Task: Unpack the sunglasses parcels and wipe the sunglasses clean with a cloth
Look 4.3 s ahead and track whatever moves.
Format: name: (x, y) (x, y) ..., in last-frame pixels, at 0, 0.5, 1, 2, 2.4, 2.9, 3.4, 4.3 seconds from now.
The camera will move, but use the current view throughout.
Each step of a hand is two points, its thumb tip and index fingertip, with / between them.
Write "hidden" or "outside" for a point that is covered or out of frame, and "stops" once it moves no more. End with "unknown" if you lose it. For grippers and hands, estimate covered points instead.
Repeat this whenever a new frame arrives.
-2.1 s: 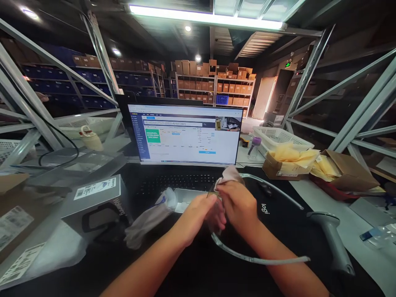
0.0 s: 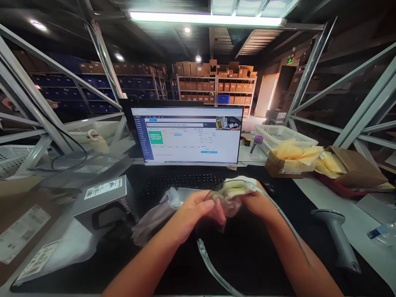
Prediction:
sunglasses with yellow-blue mirrored lens: (220, 198) (214, 180) (225, 184) (231, 197) (222, 188) (217, 185) (216, 187) (225, 207)
white cleaning cloth: (231, 196) (251, 181) (229, 204) (245, 193) (229, 198) (227, 186) (227, 184) (241, 208)
left hand: (214, 200)/(218, 211) (206, 194)/(204, 192) (211, 198)/(215, 194) (214, 203)/(221, 202) (208, 196)/(210, 195) (210, 197)/(211, 196) (213, 197)/(214, 195) (207, 210)/(213, 210)
right hand: (232, 191)/(228, 188) (252, 179)/(250, 175) (214, 205)/(218, 194) (245, 181)/(239, 178) (229, 188)/(230, 182) (233, 202)/(220, 185) (223, 203)/(218, 181) (240, 206)/(245, 202)

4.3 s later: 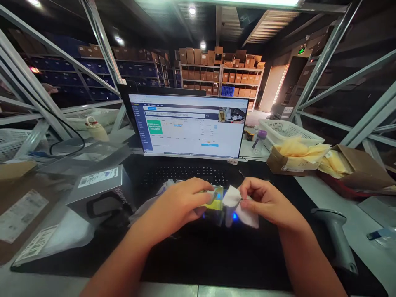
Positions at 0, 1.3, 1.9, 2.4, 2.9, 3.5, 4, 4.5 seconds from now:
sunglasses with yellow-blue mirrored lens: (223, 204) (228, 210) (233, 215) (230, 207) (226, 214) (239, 167) (227, 185) (230, 184)
white cleaning cloth: (240, 206) (251, 212) (255, 212) (268, 186) (240, 217) (237, 176) (231, 191) (240, 209)
left hand: (204, 205)/(211, 206) (212, 209)/(218, 208) (216, 211)/(220, 213) (207, 208)/(214, 210) (207, 207)/(215, 209) (214, 205)/(222, 199) (222, 207)/(221, 221) (220, 211)/(215, 231)
right hand: (240, 204)/(245, 200) (240, 217)/(257, 206) (254, 222)/(270, 209) (268, 167)/(278, 162) (245, 213)/(244, 218) (246, 177)/(257, 181) (229, 196)/(247, 203) (240, 213)/(257, 211)

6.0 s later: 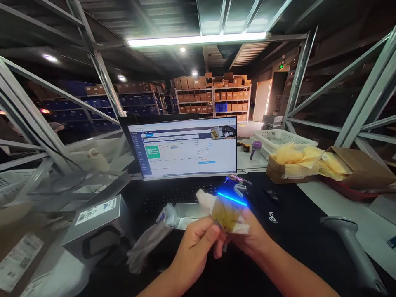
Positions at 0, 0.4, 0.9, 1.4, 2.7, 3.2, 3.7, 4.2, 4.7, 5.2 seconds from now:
sunglasses with yellow-blue mirrored lens: (230, 205) (232, 205) (227, 204) (229, 205) (232, 206) (234, 206) (231, 204) (220, 203) (196, 185) (208, 194)
white cleaning cloth: (220, 210) (220, 212) (213, 206) (214, 211) (225, 202) (228, 203) (229, 211) (229, 221) (232, 198) (228, 214)
left hand: (217, 224)/(223, 244) (218, 227)/(221, 251) (217, 223)/(224, 243) (219, 229)/(225, 252) (222, 231)/(229, 255) (224, 232)/(230, 254) (221, 228)/(228, 247) (207, 223)/(209, 251) (188, 214)/(194, 235) (205, 217)/(206, 239)
right hand: (219, 229)/(218, 218) (219, 230)/(227, 213) (215, 220)/(223, 198) (216, 226)/(225, 202) (230, 206)/(230, 201) (229, 205)/(229, 201) unknown

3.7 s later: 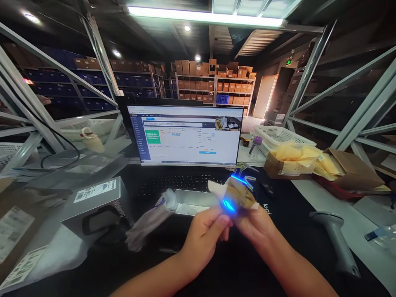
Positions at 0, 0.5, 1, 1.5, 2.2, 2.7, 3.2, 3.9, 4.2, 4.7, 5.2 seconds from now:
sunglasses with yellow-blue mirrored lens: (237, 193) (227, 191) (203, 172) (214, 181) (229, 193) (226, 189) (197, 184) (218, 195) (223, 198) (225, 198) (219, 198)
white cleaning cloth: (235, 199) (234, 208) (238, 188) (234, 202) (240, 195) (230, 202) (215, 208) (238, 208) (220, 216) (240, 194) (258, 179)
left hand: (227, 214)/(231, 232) (214, 209)/(214, 234) (196, 199)/(199, 219) (210, 204)/(210, 224) (226, 213)/(220, 227) (219, 205)/(216, 218) (209, 195)/(193, 173) (210, 210)/(211, 180) (221, 213)/(221, 185) (206, 209)/(223, 187) (202, 204)/(213, 185)

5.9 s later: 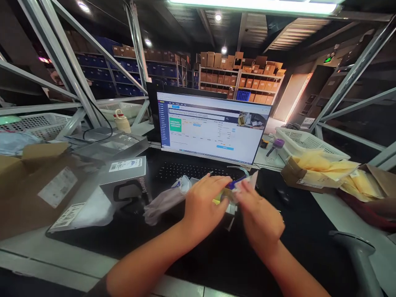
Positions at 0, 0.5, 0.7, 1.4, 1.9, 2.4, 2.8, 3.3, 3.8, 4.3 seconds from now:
sunglasses with yellow-blue mirrored lens: (230, 189) (231, 191) (229, 191) (234, 190) (238, 194) (241, 196) (238, 194) (230, 195) (227, 210) (251, 168)
white cleaning cloth: (246, 185) (249, 181) (244, 190) (245, 192) (241, 196) (252, 193) (251, 194) (248, 203) (245, 212) (260, 185)
left hand: (222, 194)/(234, 183) (223, 195)/(235, 184) (223, 195)/(235, 184) (221, 193)/(232, 177) (225, 197)/(233, 182) (223, 200)/(233, 181) (218, 197)/(232, 179) (213, 193)/(230, 181) (220, 202)/(239, 185) (218, 194)/(218, 173)
right hand: (245, 200)/(235, 193) (244, 199)/(233, 195) (241, 205)/(228, 199) (250, 187)/(246, 182) (240, 204)/(235, 195) (253, 194)/(243, 187) (253, 192)/(243, 186) unknown

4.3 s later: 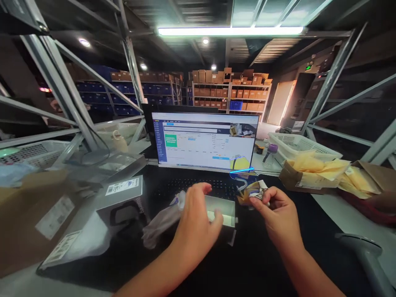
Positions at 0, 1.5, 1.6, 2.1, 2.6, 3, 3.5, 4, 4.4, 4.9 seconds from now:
sunglasses with yellow-blue mirrored lens: (244, 178) (242, 197) (248, 197) (239, 195) (244, 200) (253, 207) (244, 197) (202, 175) (219, 190) (242, 196)
white cleaning cloth: (254, 194) (250, 206) (259, 208) (280, 182) (247, 207) (262, 197) (259, 196) (259, 221) stops
left hand: (214, 207)/(212, 186) (227, 209)/(235, 205) (228, 210)/(238, 208) (231, 211)/(230, 205) (238, 217)/(241, 208) (239, 225)/(245, 215) (234, 217)/(236, 206) (199, 175)/(202, 178) (219, 190)/(222, 189) (215, 196)/(209, 177)
right hand: (249, 198)/(262, 206) (245, 208)/(261, 211) (255, 202)/(270, 205) (284, 178)/(283, 174) (245, 206)/(245, 192) (262, 198)/(253, 187) (261, 194)/(257, 186) (263, 199)/(259, 194) (250, 202)/(240, 197) (272, 192)/(264, 192)

